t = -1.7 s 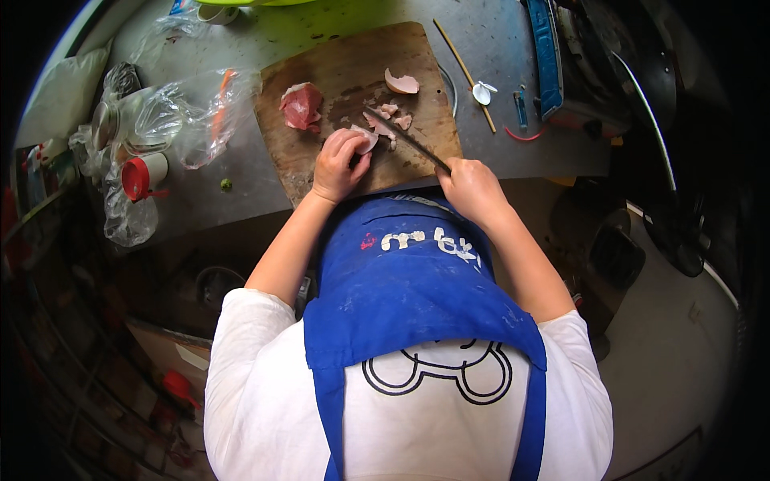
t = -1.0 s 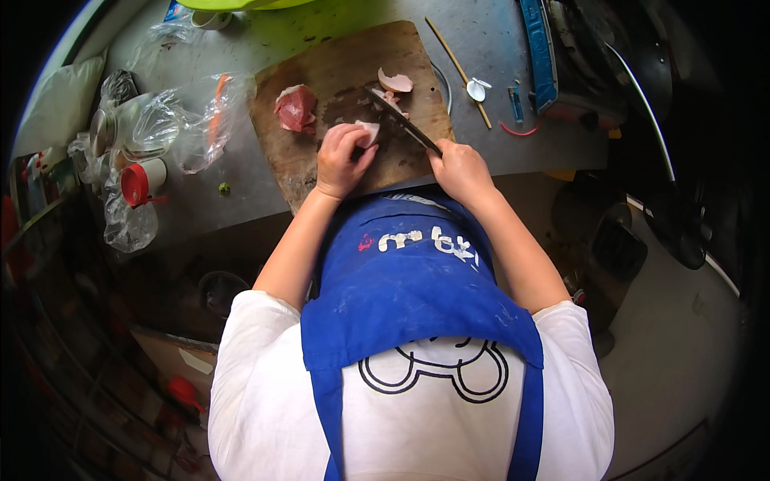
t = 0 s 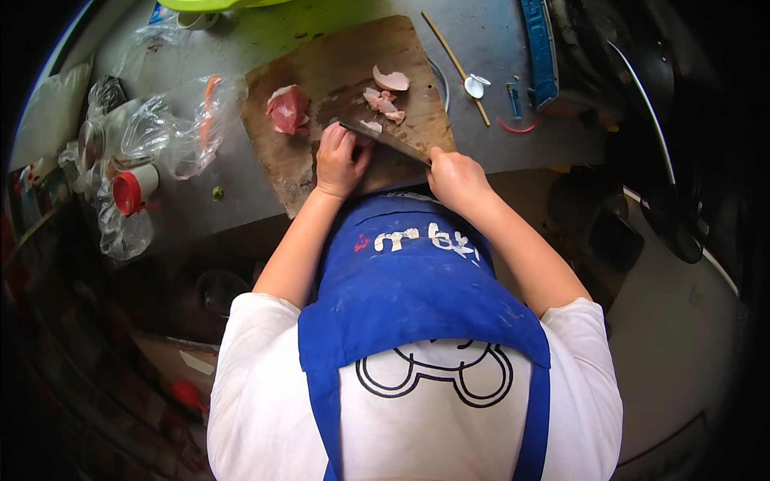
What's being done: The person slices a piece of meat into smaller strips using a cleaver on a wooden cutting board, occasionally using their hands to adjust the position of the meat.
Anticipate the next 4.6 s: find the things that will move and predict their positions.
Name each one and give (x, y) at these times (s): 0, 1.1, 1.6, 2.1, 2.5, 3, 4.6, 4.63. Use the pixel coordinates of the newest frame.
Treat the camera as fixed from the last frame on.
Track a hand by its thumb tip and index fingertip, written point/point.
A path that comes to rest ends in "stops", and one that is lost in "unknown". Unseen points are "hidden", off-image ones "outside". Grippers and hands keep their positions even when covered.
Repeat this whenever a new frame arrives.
steel cleaver: (387, 141) (353, 131) (352, 130) (391, 150) (366, 138) (357, 129) (392, 157) (392, 157)
right hand: (430, 165)/(433, 164) (401, 155)/(409, 155) (404, 155)/(408, 155) (434, 177)/(443, 180) (415, 164)/(423, 169) (408, 161)/(413, 165) (435, 184)/(445, 188) (435, 184)/(445, 188)

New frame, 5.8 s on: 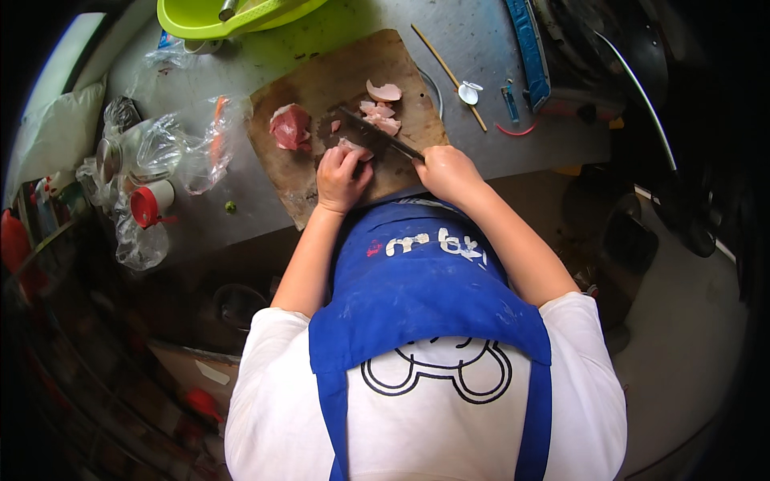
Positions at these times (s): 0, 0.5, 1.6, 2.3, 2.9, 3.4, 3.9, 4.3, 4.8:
steel cleaver: (383, 137) (381, 163) (355, 152) (392, 167) (405, 154) (369, 161) (360, 158) (392, 150) (413, 143)
pink fatty piece of meat: (357, 150) (343, 160) (335, 167) (334, 163) (336, 167) (332, 169) (333, 169) (346, 167) (354, 175)
pile of pink meat slices: (380, 117) (381, 118) (381, 118) (381, 118) (382, 121) (383, 121) (383, 121) (382, 122) (394, 124)
left hand: (365, 164)/(364, 156) (355, 168)/(355, 162) (361, 170)/(359, 164) (358, 169)/(356, 162) (358, 168)/(356, 162) (358, 169)/(355, 164) (358, 169)/(356, 164) (357, 161)/(354, 158) (373, 131)/(385, 109)
right hand: (413, 165)/(427, 169) (419, 187)/(431, 189) (397, 177)/(410, 179) (430, 189)/(441, 193) (430, 182)/(444, 187) (407, 182)/(420, 184) (397, 182)/(409, 185) (428, 177)/(438, 175) (457, 150)/(449, 132)

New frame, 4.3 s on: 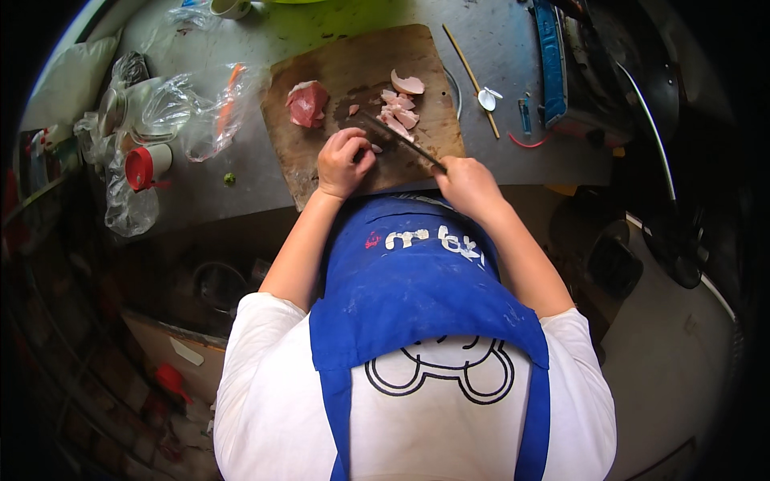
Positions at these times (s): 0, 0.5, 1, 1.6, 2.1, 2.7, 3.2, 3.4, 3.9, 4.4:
steel cleaver: (404, 142) (428, 138) (429, 141) (432, 145) (456, 156) (418, 173) (422, 135) (421, 138) (413, 153) (419, 147)
pink fatty piece of meat: (372, 148) (394, 152) (394, 152) (396, 144) (397, 140) hidden hidden hidden hidden hidden
curved pale piece of pork fat: (408, 84) (408, 84) (408, 84) (408, 84) (408, 84) (410, 84) (373, 102) (381, 124) stops
pile of pink meat slices: (398, 113) (412, 116) (408, 113) (405, 105) (397, 114) (397, 114) (412, 102) (403, 106) stops
left hand: (368, 149)/(366, 144) (391, 120)/(406, 100) (401, 117)/(422, 108) (396, 119)/(404, 110) (371, 146)/(376, 137) (412, 85)/(405, 77) (374, 110)/(371, 95) (379, 137)/(377, 126) stops
right hand: (438, 173)/(446, 174) (470, 151)/(465, 133) (474, 149)/(467, 135) (484, 162)/(474, 138) (494, 190)/(498, 162) (453, 203)/(456, 187) (444, 166)/(449, 173) (443, 174)/(448, 178) (443, 187)/(447, 183) (439, 178)/(449, 184)

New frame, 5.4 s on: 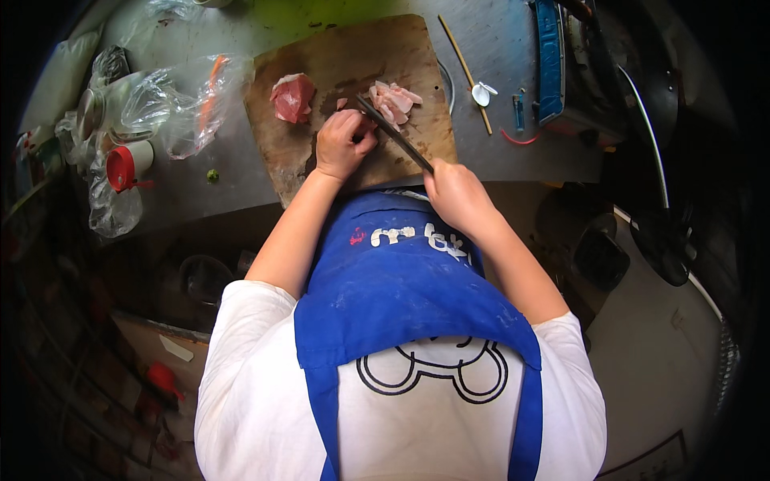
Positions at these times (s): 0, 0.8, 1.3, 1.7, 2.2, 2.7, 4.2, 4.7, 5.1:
steel cleaver: (397, 136) (388, 121) (377, 124) (374, 124) (399, 128) (376, 122) (390, 124) (376, 114) (405, 133)
right hand: (422, 171)/(431, 174) (417, 158)/(424, 162) (410, 166)/(421, 172) (405, 165)/(415, 170) (426, 163)/(433, 169) (407, 162)/(418, 167) (417, 162)/(425, 169) (408, 152)/(415, 156) (432, 170)/(440, 177)

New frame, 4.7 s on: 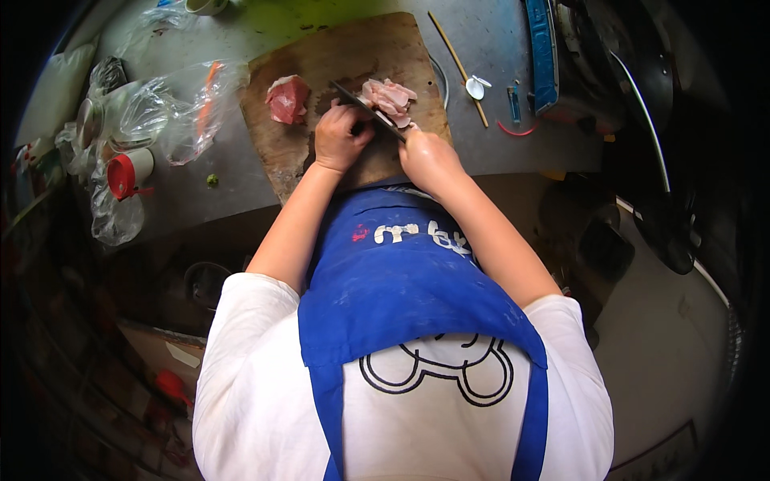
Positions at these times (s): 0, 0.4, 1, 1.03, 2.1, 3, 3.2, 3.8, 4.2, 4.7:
steel cleaver: (371, 112) (400, 130) (365, 110) (373, 115) (367, 111) (397, 138) (395, 134) (393, 128) (399, 89) (417, 121)
curved pale piece of pork fat: (363, 120) (367, 115) (362, 120) (363, 120) (357, 119) (358, 118) (358, 118) (352, 109) (366, 86) hidden
pile of pink meat slices: (389, 100) (389, 100) (389, 100) (389, 100) (389, 100) (389, 100) (389, 100) (391, 102) (402, 87) (402, 82)
left hand: (369, 125)/(364, 120) (368, 122)/(365, 118) (366, 121)/(360, 117) (367, 120)/(360, 117) (360, 122)/(359, 115) (361, 125)/(357, 120) (361, 126)/(358, 119) (356, 115)/(353, 112) (374, 98)/(371, 94) (382, 100)/(391, 88)
right hand: (404, 148)/(412, 153) (429, 165)/(438, 171) (401, 145)/(411, 152) (407, 150)/(416, 157) (400, 149)/(410, 155) (431, 173)/(441, 178) (427, 169)/(437, 175) (419, 161)/(428, 168) (426, 128)/(434, 133) (467, 139)/(458, 113)

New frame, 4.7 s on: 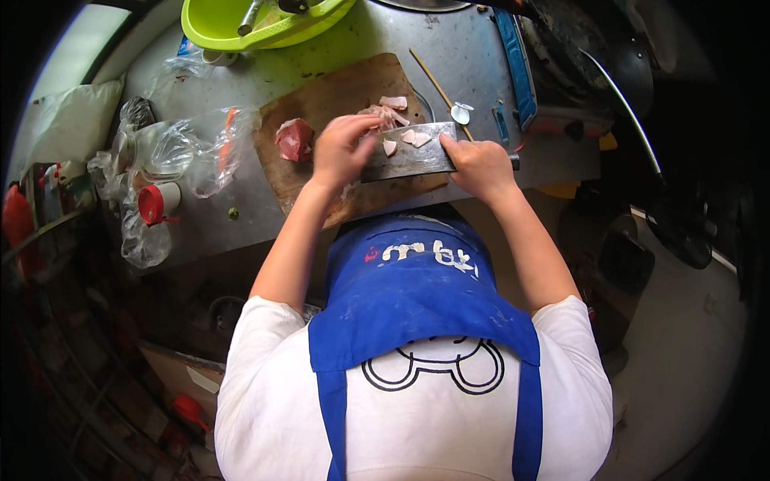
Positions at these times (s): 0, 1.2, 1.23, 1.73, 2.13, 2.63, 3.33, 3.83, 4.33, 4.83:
steel cleaver: (409, 152) (458, 157) (456, 156) (408, 160) (401, 161) (388, 164) (349, 173) (332, 172) (346, 177) (336, 174)
red chunk of meat: (294, 139) (294, 139) (294, 139) (298, 135) (317, 175) (321, 176) (314, 170) (312, 167) (316, 168) (323, 165)
left hand: (374, 135)/(381, 123) (399, 143)/(398, 140) (396, 137)/(397, 133) (308, 146)/(290, 124) (316, 192)/(325, 177) (318, 184)/(319, 162) (326, 185)/(317, 172) stops
right hand: (456, 163)/(445, 139) (498, 188)/(501, 164) (495, 188)/(498, 165) (446, 190)/(446, 170) (429, 187)/(429, 174) (418, 189)/(417, 178) (392, 198)/(387, 187) (371, 197)/(382, 194) (378, 204)/(390, 204) (369, 198)/(380, 197)

